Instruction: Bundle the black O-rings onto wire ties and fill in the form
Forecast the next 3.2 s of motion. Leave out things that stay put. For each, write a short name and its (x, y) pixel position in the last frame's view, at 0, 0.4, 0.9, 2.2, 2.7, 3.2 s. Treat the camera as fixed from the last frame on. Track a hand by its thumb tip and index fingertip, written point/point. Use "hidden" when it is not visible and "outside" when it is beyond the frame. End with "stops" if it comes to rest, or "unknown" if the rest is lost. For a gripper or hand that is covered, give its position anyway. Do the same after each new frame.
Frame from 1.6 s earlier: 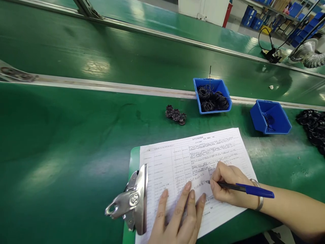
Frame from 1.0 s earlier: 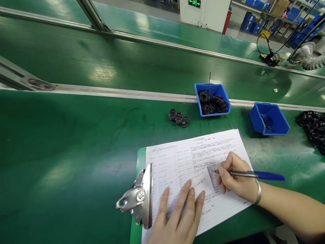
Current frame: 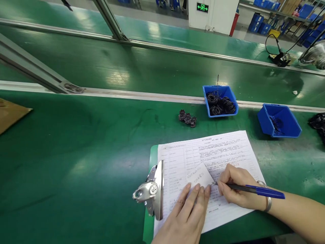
left hand: (203, 221)/(214, 193) (207, 230)/(211, 196) outside/(211, 198) unknown

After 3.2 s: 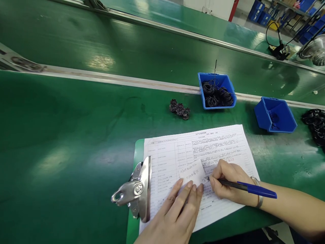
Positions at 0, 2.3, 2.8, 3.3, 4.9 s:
blue ballpoint pen: (241, 186) (234, 171) (235, 172) (229, 167) hidden
small white paper slip: (192, 174) (200, 183) (200, 183) (200, 183) hidden
right hand: (214, 180)/(219, 183) (220, 161)/(218, 163) (220, 161)/(218, 163) (218, 158)/(216, 161) unknown

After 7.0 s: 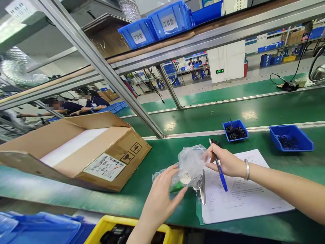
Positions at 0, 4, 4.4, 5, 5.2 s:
blue ballpoint pen: (218, 165) (184, 164) (183, 162) (218, 168) (234, 177)
small white paper slip: (209, 157) (176, 154) (175, 161) (175, 165) (175, 165)
clear plastic bag with green label: (186, 168) (166, 167) (165, 164) (171, 166) (171, 166)
bundle of black O-rings on a wire tie: hidden (171, 178) (159, 166) (127, 191) (195, 207)
left hand: (182, 187)/(180, 171) (177, 178)/(177, 173) (168, 165)/(166, 161) (132, 183)/(151, 172) (197, 205)/(203, 192)
right hand: (208, 167)/(212, 160) (178, 158)/(176, 160) (175, 156)/(176, 157) (215, 163)/(214, 167) (233, 165)/(227, 167)

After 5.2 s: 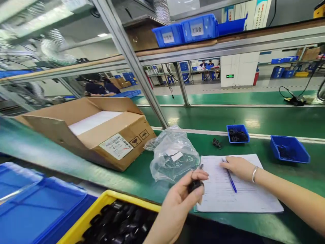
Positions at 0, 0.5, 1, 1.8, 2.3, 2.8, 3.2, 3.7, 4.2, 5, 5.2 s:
blue ballpoint pen: (230, 176) (234, 166) stops
bundle of black O-rings on a wire tie: (196, 186) (221, 182) (221, 182) (225, 179) (227, 184) (224, 190) (225, 192) (222, 195) stops
left hand: (198, 184)/(203, 177) (229, 187)/(228, 177) (225, 185)/(227, 178) (223, 188)/(225, 175) (221, 186)/(231, 179) (218, 191)/(226, 184) (218, 193)/(228, 185) (215, 194)/(223, 188) (220, 195)/(222, 190) (217, 194)/(223, 188) (216, 194)/(221, 188)
right hand: (230, 165)/(224, 166) (233, 180)/(226, 172) (232, 184)/(229, 182) (228, 188)/(227, 183) (229, 189)/(232, 188) (228, 195)/(228, 194) (229, 193)/(230, 196) (230, 188)/(231, 193) (230, 184)/(229, 191) (228, 191)/(229, 197) (229, 187)/(230, 193)

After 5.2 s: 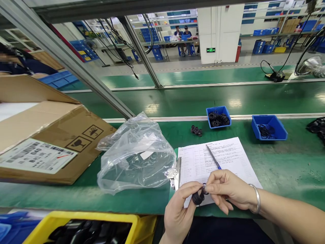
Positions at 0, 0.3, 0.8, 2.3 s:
right hand: (207, 189)/(209, 192) (206, 181)/(209, 186) (203, 202)/(205, 200) (206, 192)/(208, 194)

